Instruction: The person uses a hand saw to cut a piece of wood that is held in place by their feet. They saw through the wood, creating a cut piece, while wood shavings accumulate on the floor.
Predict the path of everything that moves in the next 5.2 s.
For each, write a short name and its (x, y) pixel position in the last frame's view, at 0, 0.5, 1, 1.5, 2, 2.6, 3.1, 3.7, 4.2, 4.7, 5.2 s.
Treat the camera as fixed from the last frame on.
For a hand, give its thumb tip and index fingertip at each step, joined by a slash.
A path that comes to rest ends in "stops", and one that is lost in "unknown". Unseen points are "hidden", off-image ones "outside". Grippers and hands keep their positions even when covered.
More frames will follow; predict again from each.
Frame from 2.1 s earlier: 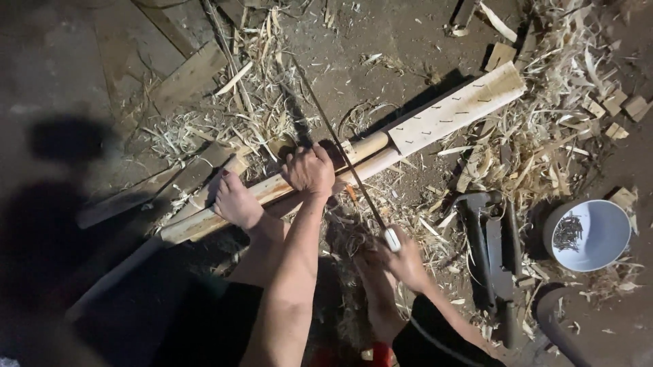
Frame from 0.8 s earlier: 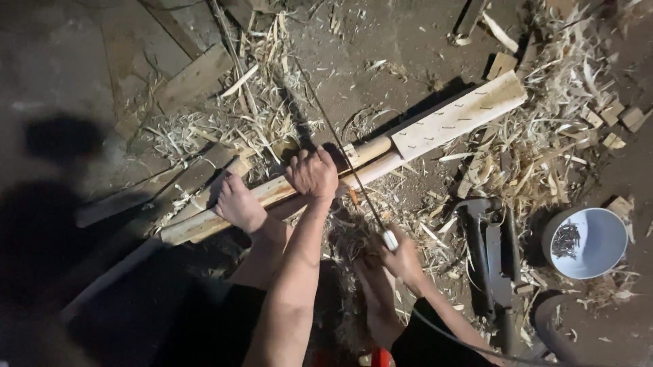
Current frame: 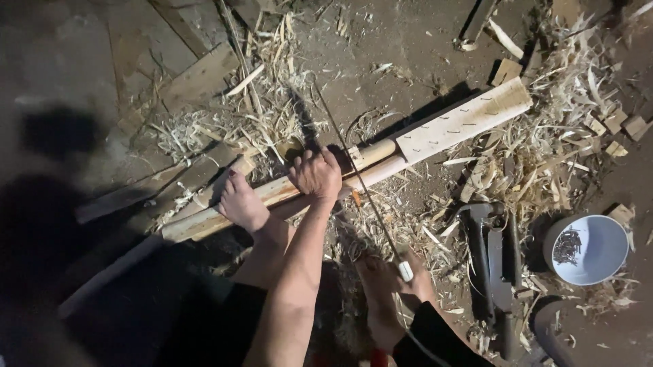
hand saw with white-tipped handle: (365, 192) (368, 194) (369, 198) (369, 192) (366, 192) (367, 192) (367, 189) (357, 172) (360, 177) stops
right hand: (398, 276)/(401, 251) (394, 281)/(403, 258) (396, 285)/(407, 256) (401, 278)/(406, 253) (403, 279)/(399, 256) (396, 271)/(398, 254) (395, 271)/(402, 248) (374, 244)/(381, 229) (383, 247)/(385, 243) (384, 255)/(386, 240) (383, 257)/(387, 245)

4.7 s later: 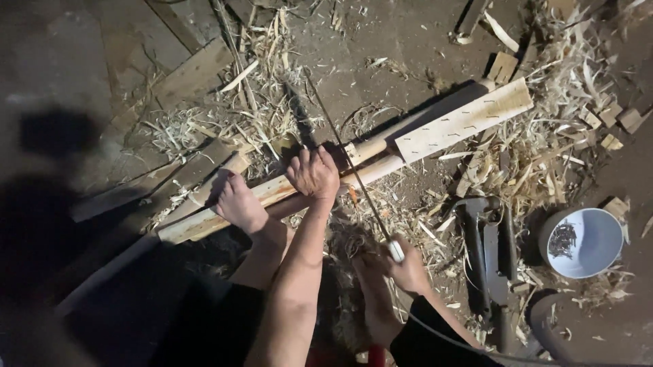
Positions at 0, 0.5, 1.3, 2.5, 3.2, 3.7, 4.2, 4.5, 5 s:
hand saw with white-tipped handle: (356, 175) (357, 177) (354, 175) (409, 165) (376, 176) (368, 171) (359, 174) (355, 169) (355, 166)
left hand: (320, 147)/(320, 157) (321, 147)/(321, 158) (319, 145)/(321, 157) (346, 162)/(334, 143) (348, 164)/(333, 146) (348, 176)/(329, 145) (336, 170)/(325, 153) (335, 163)/(325, 152) (326, 167)/(326, 155)
right hand: (382, 253)/(385, 238) (382, 255)/(386, 243) (379, 255)/(386, 239) (417, 257)/(418, 251) (399, 262)/(403, 252) (391, 257)/(398, 246) (388, 255)/(394, 241) (383, 251)/(390, 236) (378, 242)/(389, 228)

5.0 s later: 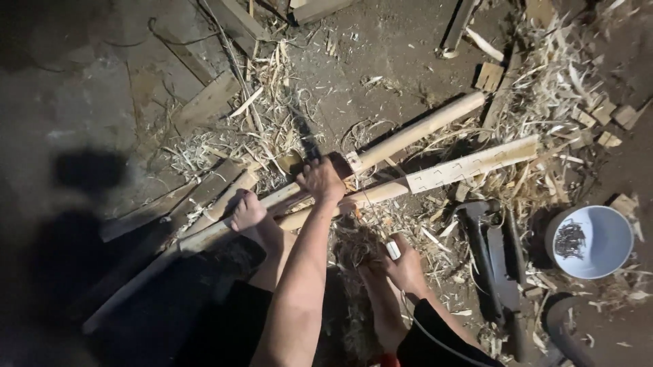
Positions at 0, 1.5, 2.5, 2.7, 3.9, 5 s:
hand saw with white-tipped handle: (356, 180) (357, 176) (350, 165) (359, 179) (367, 193) (355, 174)
left hand: (329, 182)/(329, 171) (329, 174)/(331, 170) (341, 173)/(328, 163) (332, 178)/(330, 170) (331, 176)/(332, 170) (337, 172)/(328, 161)
right hand: (382, 252)/(392, 238) (383, 247)/(393, 234) (372, 248)/(377, 229) (385, 251)/(392, 238) (410, 282)/(408, 258) (382, 253)/(387, 234)

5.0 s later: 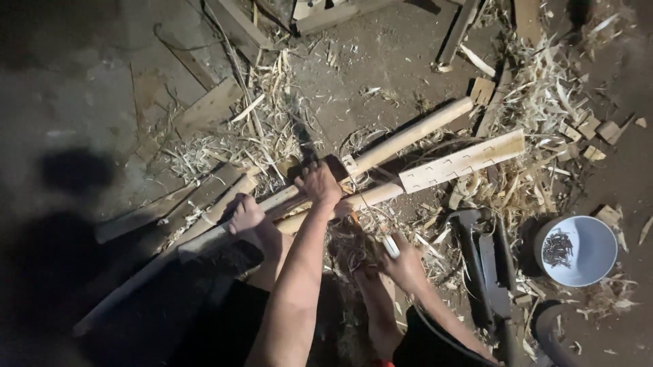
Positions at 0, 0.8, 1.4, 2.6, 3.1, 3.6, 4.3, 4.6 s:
hand saw with white-tipped handle: (351, 180) (356, 199) (358, 201) (349, 180) (356, 201) (355, 196) (344, 173) (365, 209)
right hand: (377, 258)/(382, 239) (394, 275)/(397, 249) (398, 281)/(398, 258) (373, 251)/(380, 235) (391, 286)/(396, 256) (398, 283)/(400, 258) (374, 245)/(384, 236) (408, 273)/(404, 272)

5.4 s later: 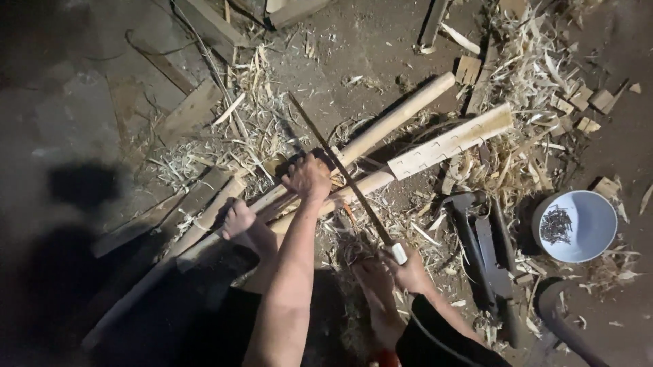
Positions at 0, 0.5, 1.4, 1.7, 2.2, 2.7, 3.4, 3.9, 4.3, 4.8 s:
hand saw with white-tipped handle: (350, 181) (333, 165) (344, 179) (345, 183) (348, 185) (346, 184) (346, 183) (349, 188) (350, 190) (344, 179)
left hand: (323, 168)/(315, 163) (320, 175)/(313, 165) (329, 184)/(315, 165) (320, 175)/(316, 166) (318, 174)/(315, 165) stops
right hand: (383, 263)/(385, 248) (364, 228)/(373, 218) (383, 261)/(387, 241) (389, 263)/(394, 238) (391, 267)/(396, 244) (389, 265)/(394, 239) (387, 260)/(391, 240) (386, 263)/(393, 248) (392, 271)/(401, 246) (380, 261)/(386, 243)

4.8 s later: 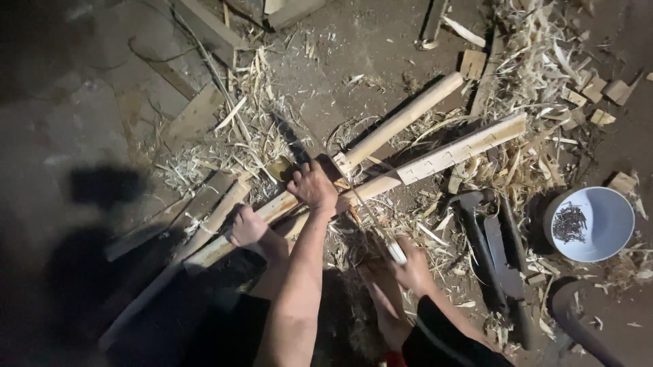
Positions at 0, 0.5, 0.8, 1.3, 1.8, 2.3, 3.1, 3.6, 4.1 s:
hand saw with white-tipped handle: (349, 183) (344, 177) (346, 178) (355, 190) (356, 194) (354, 192) (334, 161) (336, 159) (337, 165)
right hand: (386, 266)/(392, 248) (384, 257)/(390, 237) (380, 256)/(385, 238) (397, 270)/(403, 245) (400, 275)/(407, 254) (391, 266)/(398, 248) (370, 231)/(375, 215) (369, 226)/(375, 215) (369, 237)/(375, 224)

